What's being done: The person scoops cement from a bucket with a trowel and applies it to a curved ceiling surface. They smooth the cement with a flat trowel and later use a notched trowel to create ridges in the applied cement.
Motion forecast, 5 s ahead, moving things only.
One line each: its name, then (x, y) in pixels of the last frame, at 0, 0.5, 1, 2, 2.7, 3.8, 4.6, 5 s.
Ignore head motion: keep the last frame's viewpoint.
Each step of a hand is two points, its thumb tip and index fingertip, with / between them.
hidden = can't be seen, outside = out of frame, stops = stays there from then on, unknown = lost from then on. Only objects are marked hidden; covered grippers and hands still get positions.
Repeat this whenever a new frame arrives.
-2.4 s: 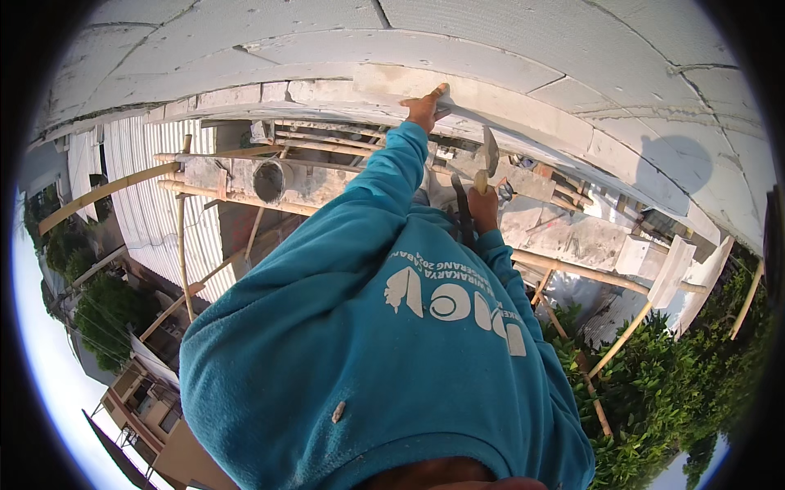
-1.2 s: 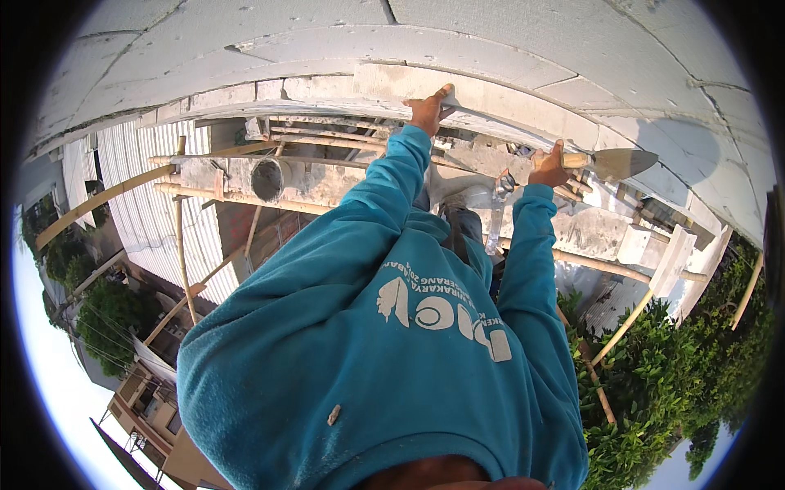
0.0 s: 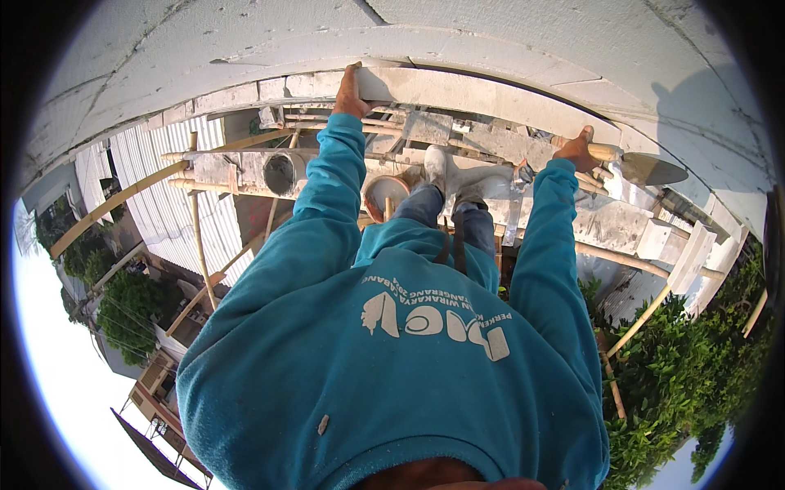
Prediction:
steel trowel with wooden handle: (638, 165) (640, 163) (639, 163) (637, 170) (584, 173) (609, 186) (615, 170) (613, 167)
left hand: (358, 61)/(364, 66) (352, 64)/(362, 68) (363, 70)/(363, 64) (356, 63)/(363, 69) (342, 67)/(347, 66) (342, 65)/(349, 62) (337, 64)/(342, 71) (338, 72)/(341, 75)
right hand: (587, 126)/(594, 155) (585, 126)/(596, 158) (587, 126)/(599, 158) (588, 130)/(599, 156) (572, 145)/(561, 142) (567, 135)/(580, 144) (589, 133)/(590, 144) (588, 137)/(587, 143)

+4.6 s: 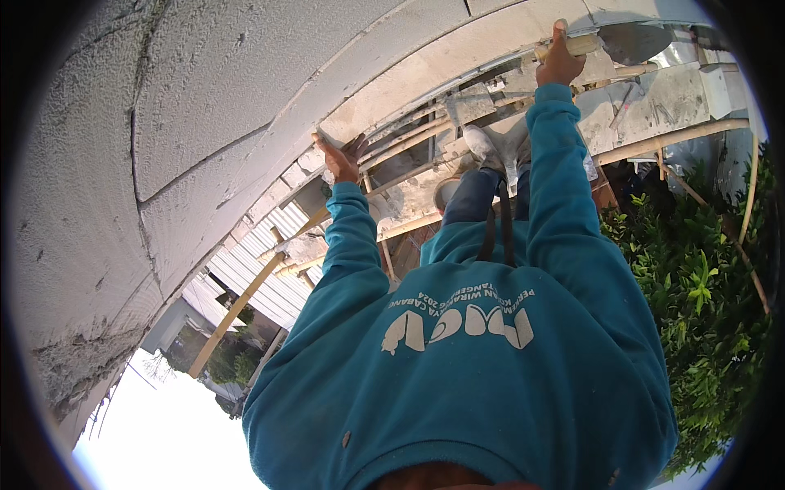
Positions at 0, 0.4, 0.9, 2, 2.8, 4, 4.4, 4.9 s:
white aerated concrete block: (442, 69) (450, 69) (449, 68) (449, 73) (473, 92) (485, 181) (513, 174) (561, 144)
steel trowel with wooden handle: (616, 43) (611, 42) (610, 47) (608, 48) (634, 96) (600, 174) (588, 186) (595, 160)
left hand: (313, 137)/(328, 134) (317, 143)/(329, 138) (312, 141)/(321, 141) (310, 140)/(339, 132) (342, 143)/(361, 141) (416, 255)/(362, 209) (486, 237)/(466, 167) (575, 169)/(581, 111)
right hand: (559, 25)/(575, 35) (560, 30)/(571, 36) (566, 36)/(570, 39) (563, 38)/(567, 40) (580, 60)/(591, 83) (574, 167)/(570, 156) (574, 168)/(566, 159) (578, 149)/(569, 140)

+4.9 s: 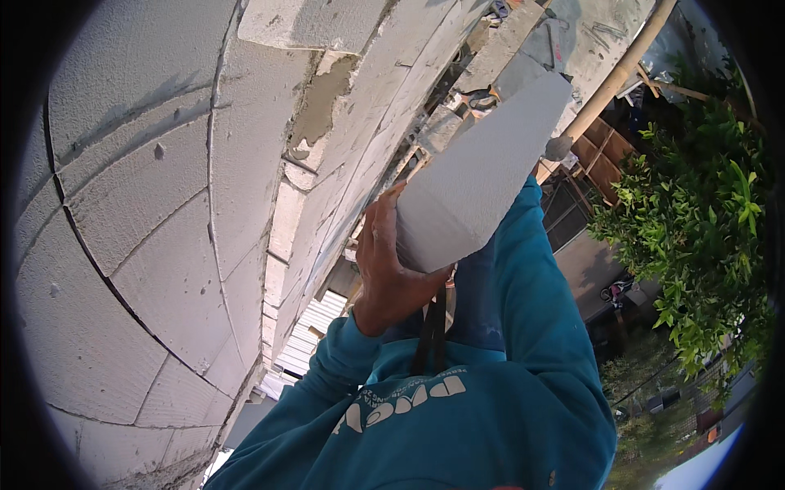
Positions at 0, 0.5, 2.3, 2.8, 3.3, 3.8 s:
white aerated concrete block: (478, 178) (489, 145) (472, 149) (468, 148) stops
steel trowel with wooden handle: (557, 148) (567, 117) (524, 99) (546, 91) (520, 94) (589, 57)
left hand: (453, 252)/(393, 181) (461, 189)/(435, 142) (425, 213)/(392, 181) stops
right hand: (528, 148)/(515, 142) (540, 121)/(534, 116) (533, 161)/(550, 153) (528, 151)/(546, 146) (537, 155)/(552, 148) (560, 118)/(568, 123)

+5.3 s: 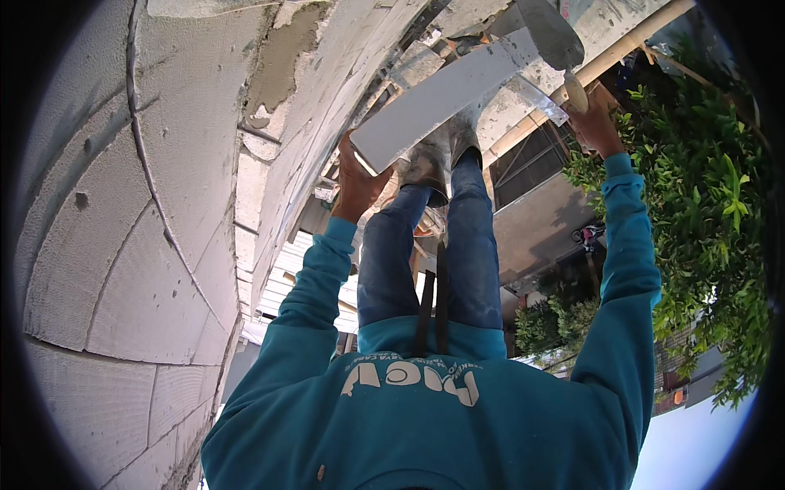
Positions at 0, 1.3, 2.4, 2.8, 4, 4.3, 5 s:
white aerated concrete block: (444, 100) (476, 91) (461, 105) (442, 104) (476, 84) (476, 84) (437, 101)
steel trowel with wooden handle: (556, 44) (431, 137) (538, 66) (506, 65) (418, 118) (421, 118) (460, 113)
left hand: (395, 167)/(358, 131) (427, 156)/(396, 115) (419, 161)/(391, 118) (407, 151)/(373, 110) (412, 151)/(377, 107) stops
right hand: (565, 104)/(567, 107) (450, 246)/(472, 226) (512, 205)/(522, 196) (470, 195)/(490, 187) (462, 207)/(487, 196) (464, 212)/(486, 199) (468, 237)/(491, 221)

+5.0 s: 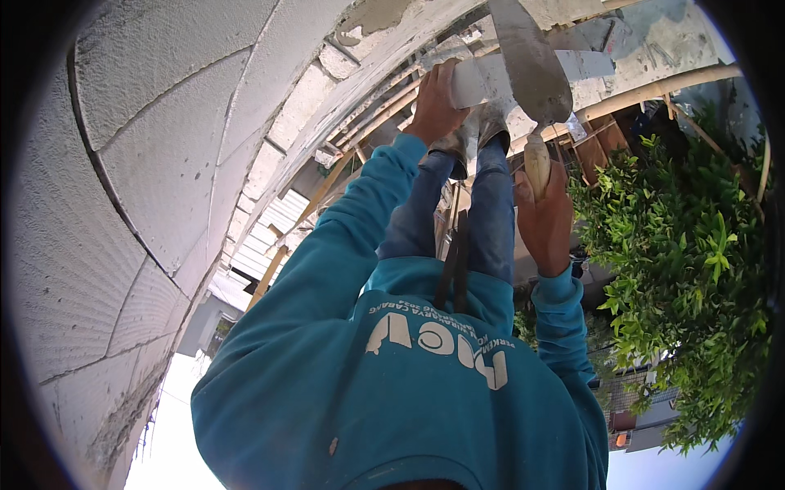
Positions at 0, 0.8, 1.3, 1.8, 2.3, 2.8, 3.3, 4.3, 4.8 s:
white aerated concrete block: (503, 76) (521, 76) (529, 74) (545, 78) (581, 80) (565, 68) (566, 65) (548, 64) (548, 64)
steel trowel with wooden handle: (535, 83) (553, 89) (556, 108) (567, 113) (604, 130) (586, 111) (586, 119) (519, 59) (486, 83)
left hand: (470, 107)/(455, 62) (470, 109)/(452, 62) (500, 110)/(465, 60) (527, 132)/(498, 74) (560, 84)/(544, 40) (513, 45)/(497, 30) (501, 41)/(492, 35) (381, 181)/(377, 174) (435, 207)/(437, 205)
right hand: (519, 178)/(536, 171) (530, 173)/(545, 165) (529, 111)/(517, 104) (545, 117)/(531, 97) (591, 117)/(584, 103) (566, 98)/(561, 91) (563, 115)/(560, 113) (513, 123)/(532, 112) (521, 128)/(533, 121)

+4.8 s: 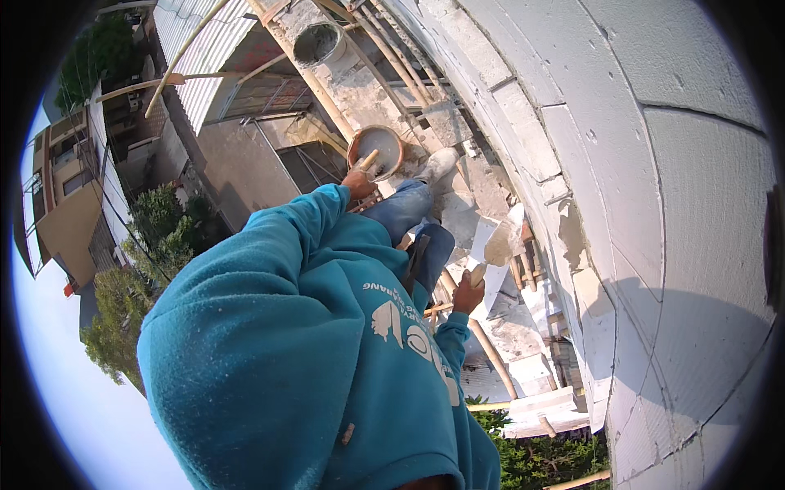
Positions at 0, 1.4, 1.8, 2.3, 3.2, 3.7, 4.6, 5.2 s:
steel trowel with wooden handle: (497, 247) (504, 199) (443, 141) (415, 128) (401, 89) outside (341, 30) outside
dark mortar bucket: (319, 45) (319, 45) (319, 45) (319, 45) (323, 38) (303, 18) outside outside
left hand: (375, 187)/(372, 184) (321, 186)/(318, 183) (320, 91)/(314, 88) (348, 58)/(340, 58) (313, 57)/(318, 62) (295, 18)/(292, 20) outside outside
right hand: (469, 271)/(472, 276) (495, 243)/(509, 241) (435, 180)/(452, 181) (400, 157)/(415, 163) (386, 114)/(404, 109) (371, 12)/outside (324, 72)/(358, 65) (338, 28)/(355, 2)

